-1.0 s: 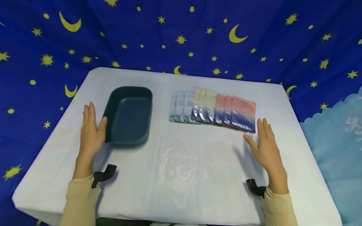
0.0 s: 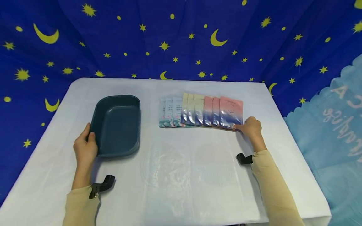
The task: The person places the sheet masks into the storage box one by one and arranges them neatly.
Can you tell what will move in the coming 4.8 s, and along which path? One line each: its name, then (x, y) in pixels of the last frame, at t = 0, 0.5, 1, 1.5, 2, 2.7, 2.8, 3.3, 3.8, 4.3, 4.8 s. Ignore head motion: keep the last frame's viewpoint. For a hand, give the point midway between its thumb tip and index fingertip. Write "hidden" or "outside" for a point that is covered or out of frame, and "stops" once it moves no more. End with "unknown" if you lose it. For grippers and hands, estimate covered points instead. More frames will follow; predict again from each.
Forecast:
dark teal storage box: (116, 126) (116, 126) (116, 126) (123, 126) (129, 125) stops
pink and navy sheet mask: (231, 113) (232, 114) (227, 99) (161, 103) (132, 118) (133, 127) stops
pink and navy sheet mask: (216, 112) (216, 112) (216, 112) (216, 112) (216, 112) (216, 112) (216, 112) (216, 112) (216, 112) (225, 115) (225, 114)
left hand: (87, 127) (87, 128) (87, 128) (95, 128) (101, 127) stops
right hand: (239, 128) (243, 123) (238, 112) (177, 111) (140, 120) (149, 115) (163, 111) (233, 113) (237, 122) (234, 125) (233, 124)

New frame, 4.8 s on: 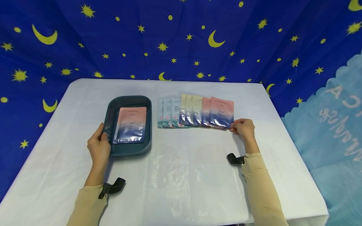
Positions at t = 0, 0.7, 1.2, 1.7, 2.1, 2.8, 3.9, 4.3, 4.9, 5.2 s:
pink and navy sheet mask: (222, 113) (202, 93) (144, 101) (122, 122) (125, 127) stops
pink and navy sheet mask: (206, 112) (206, 112) (206, 112) (206, 112) (206, 112) (206, 112) (212, 115) (213, 115) (208, 108) (185, 101)
right hand: (231, 124) (215, 106) (161, 110) (139, 123) (137, 124) (207, 105) (225, 106) (226, 103) (222, 95) (201, 88)

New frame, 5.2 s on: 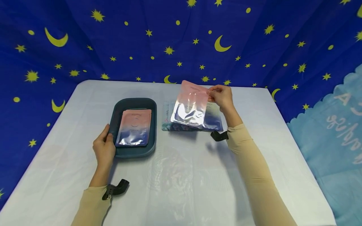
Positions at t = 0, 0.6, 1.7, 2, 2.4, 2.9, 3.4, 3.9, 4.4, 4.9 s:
pink and navy sheet mask: (191, 104) (139, 120) (133, 128) stops
cream and navy sheet mask: (213, 117) (213, 117) (213, 117) (213, 117) (213, 117) (209, 116) (209, 116) (195, 104) (147, 112) (134, 125)
right hand: (206, 92) (151, 102) (188, 89) (215, 91) (217, 101) (218, 103) (221, 106) (210, 92) (162, 93) (144, 104)

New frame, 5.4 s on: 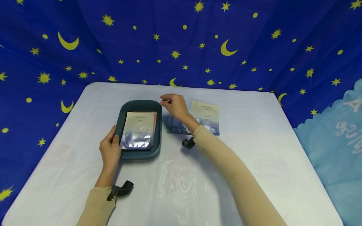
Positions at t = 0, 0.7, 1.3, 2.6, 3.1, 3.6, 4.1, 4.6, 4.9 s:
cream and navy sheet mask: (208, 117) (208, 117) (208, 117) (203, 108) (156, 109) (138, 127) (138, 131) stops
right hand: (160, 98) (217, 95) (216, 106) (216, 94) (171, 92) (150, 106) (152, 105) (197, 88) (211, 96)

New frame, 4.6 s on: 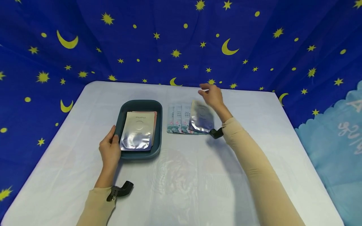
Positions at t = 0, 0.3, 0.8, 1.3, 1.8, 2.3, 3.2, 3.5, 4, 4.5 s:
cream and navy sheet mask: (202, 117) (202, 117) (202, 117) (202, 119) (201, 113) (172, 105) (136, 130) (136, 134) stops
right hand: (197, 88) (211, 96) (212, 104) (212, 107) (214, 100) (189, 90) (148, 107) (154, 105) (193, 96) (202, 106)

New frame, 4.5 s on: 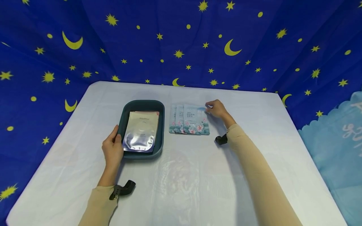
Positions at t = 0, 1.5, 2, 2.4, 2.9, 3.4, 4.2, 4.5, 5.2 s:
light blue floral sheet mask: (196, 120) (186, 107) (150, 116) (141, 126) (141, 134) stops
right hand: (205, 107) (199, 95) (163, 99) (152, 108) (157, 104) (194, 96) (196, 109) (197, 111) (204, 104)

